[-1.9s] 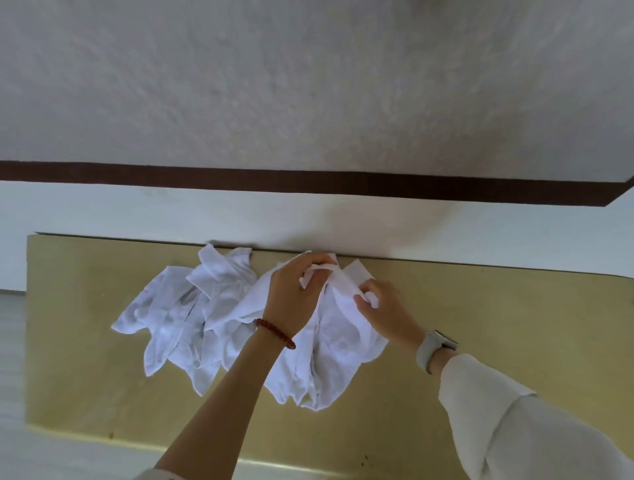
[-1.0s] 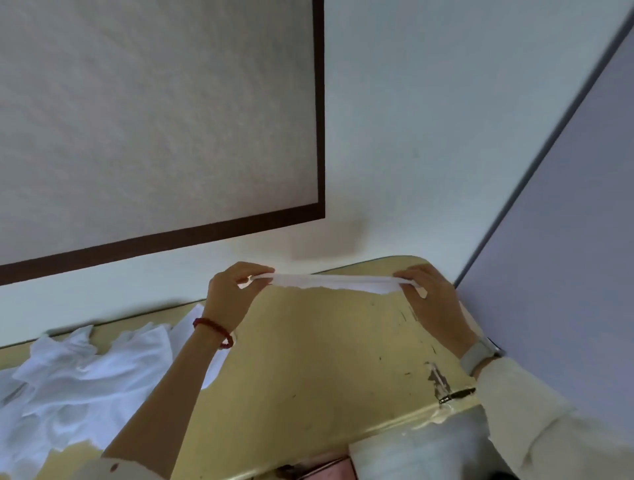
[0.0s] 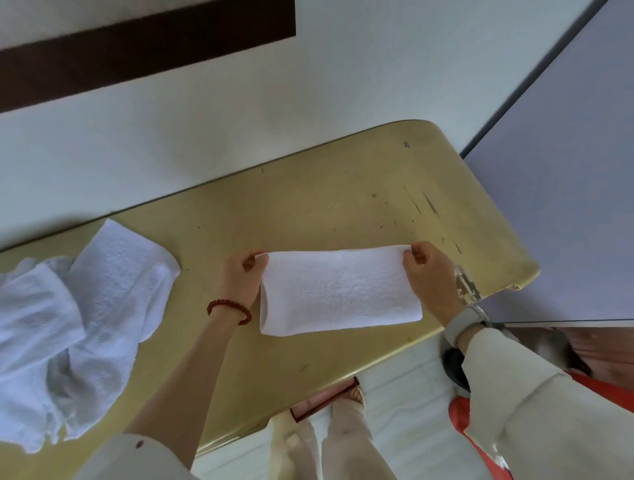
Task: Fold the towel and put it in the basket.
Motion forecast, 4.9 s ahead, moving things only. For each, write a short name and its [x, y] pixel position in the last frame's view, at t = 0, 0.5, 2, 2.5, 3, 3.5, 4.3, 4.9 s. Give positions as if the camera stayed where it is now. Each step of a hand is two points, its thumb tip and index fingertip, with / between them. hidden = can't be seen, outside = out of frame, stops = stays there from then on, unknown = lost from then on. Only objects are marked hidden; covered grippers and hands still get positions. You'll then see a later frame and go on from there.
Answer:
small white towel: [340, 290] [337, 291] [333, 297] [336, 293] [333, 294] [332, 295] [315, 289] [312, 286]
left hand: [262, 253]/[269, 251] [266, 258]/[261, 242] [300, 256]/[304, 264] [318, 286]/[314, 266] [311, 306]/[308, 281] [310, 315]/[307, 293] [284, 328]/[276, 299] [274, 325]/[273, 309]
right hand: [410, 249]/[405, 252] [403, 255]/[403, 240] [355, 245]/[353, 252] [353, 276]/[351, 256] [402, 275]/[402, 266] [407, 284]/[411, 294] [335, 264]/[337, 264] [287, 305]/[288, 300]

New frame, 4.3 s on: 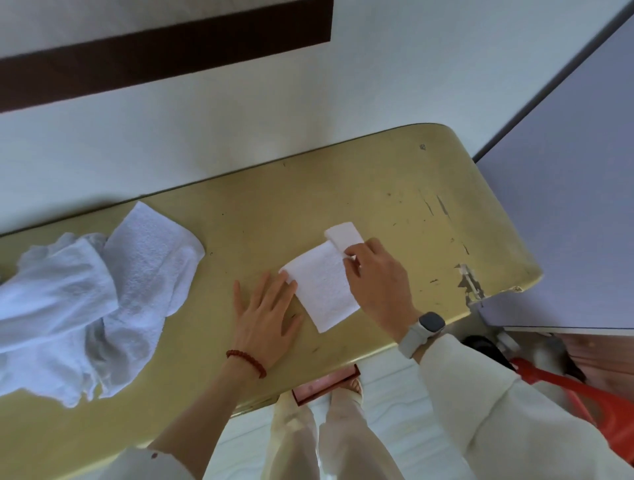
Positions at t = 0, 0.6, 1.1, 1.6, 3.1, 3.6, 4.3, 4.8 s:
small white towel: [329, 278] [325, 276] [322, 280] [326, 280] [325, 282] [320, 283] [316, 291] [319, 291]
left hand: [297, 313]/[290, 286] [288, 310]/[287, 295] [284, 286]/[286, 271] [290, 265]/[288, 260] [311, 296]/[303, 271] [292, 289]/[307, 272] [311, 301]/[298, 274] [308, 298]/[280, 276]
right hand: [350, 256]/[351, 256] [301, 291]/[302, 287] [336, 286]/[331, 267] [322, 321]/[318, 318] [339, 291]/[344, 267] [355, 315]/[348, 306] [331, 258]/[333, 253] [321, 262]/[327, 262]

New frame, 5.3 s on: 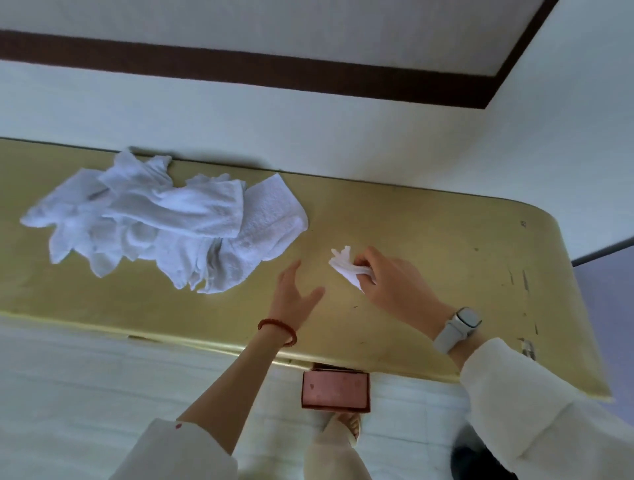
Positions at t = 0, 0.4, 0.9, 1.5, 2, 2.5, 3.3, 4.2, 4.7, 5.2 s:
small white towel: [351, 268] outside hidden hidden hidden hidden hidden hidden hidden hidden
left hand: [322, 287]/[296, 257] outside unknown
right hand: [360, 269]/[355, 261] outside unknown

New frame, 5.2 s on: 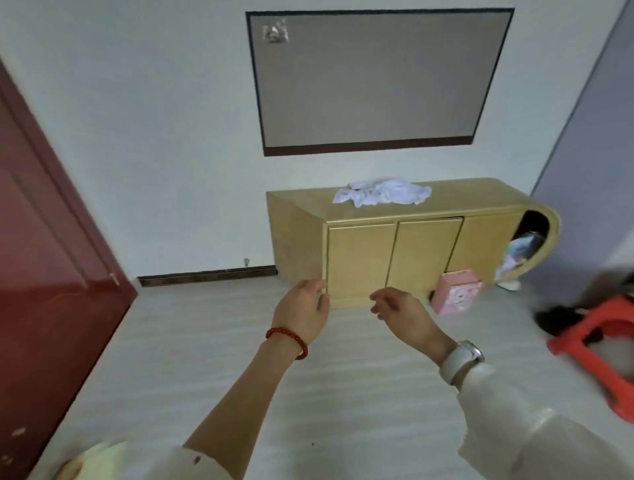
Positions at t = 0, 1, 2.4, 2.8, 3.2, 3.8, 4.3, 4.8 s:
small white towel: hidden [417, 156] [435, 142] [487, 137] [499, 132] [484, 176] [481, 183] [479, 186]
left hand: [323, 292]/[326, 287] [435, 177]/[434, 178] [426, 149]/[425, 149] [463, 144]/[460, 145] [469, 144]/[471, 144] [458, 188]/[458, 187] [455, 187]/[455, 188] [454, 189]/[452, 191]
right hand: [378, 300]/[367, 300] [464, 178]/[459, 179] [437, 143]/[438, 141] [499, 130]/[498, 131] [519, 140]/[517, 140] [504, 192]/[504, 194] [501, 192]/[499, 194] [499, 196]/[500, 196]

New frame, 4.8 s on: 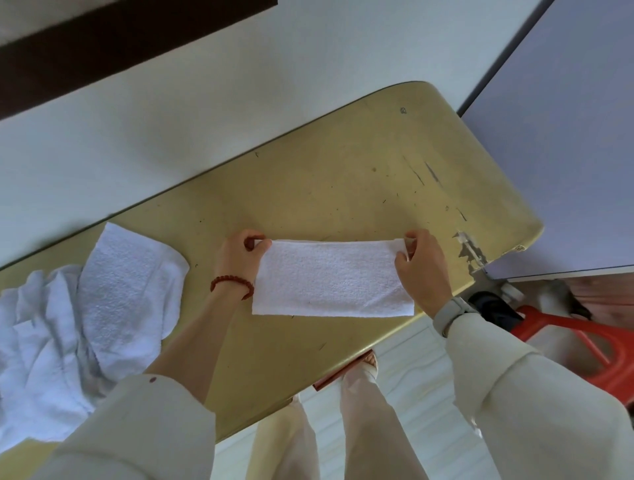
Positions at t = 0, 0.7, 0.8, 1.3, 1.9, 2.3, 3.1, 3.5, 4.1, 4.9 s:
left hand: [265, 238]/[263, 235] [266, 235]/[265, 236] [267, 235]/[265, 236] [267, 233]/[266, 236] [313, 281]/[308, 252] [308, 280]/[304, 247] [309, 282]/[304, 245] [286, 273]/[278, 247] [252, 243]/[251, 248] [301, 284]/[290, 252]
right hand: [402, 251]/[406, 235] [358, 248]/[353, 247] [360, 251]/[358, 247] [386, 237]/[382, 246] [351, 278]/[350, 254] [396, 266]/[397, 254] [404, 265]/[409, 258] [406, 266]/[401, 265] [398, 262]/[394, 263] [401, 268]/[403, 266]

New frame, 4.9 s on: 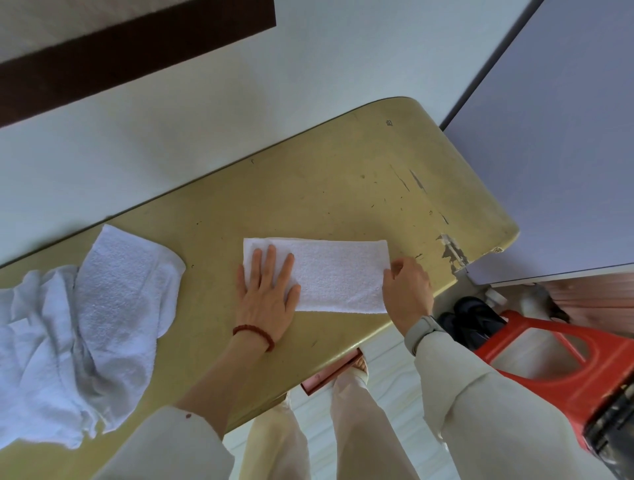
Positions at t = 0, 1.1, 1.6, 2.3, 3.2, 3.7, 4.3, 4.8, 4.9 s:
small white towel: [317, 275] [334, 274] [295, 279] [290, 279] [280, 291] [273, 291] [283, 296] outside outside
left hand: [295, 284]/[284, 253] [296, 294]/[280, 265] [266, 313]/[258, 295] [257, 310]/[254, 299] [233, 287]/[231, 278] [280, 314]/[267, 283] [279, 311]/[272, 294] outside outside
right hand: [390, 268]/[391, 266] [395, 251]/[393, 254] [281, 271]/[279, 270] [269, 275]/[263, 277] [305, 296]/[299, 282] [314, 299]/[296, 264] [305, 277]/[301, 281] [197, 414]/[191, 429] outside

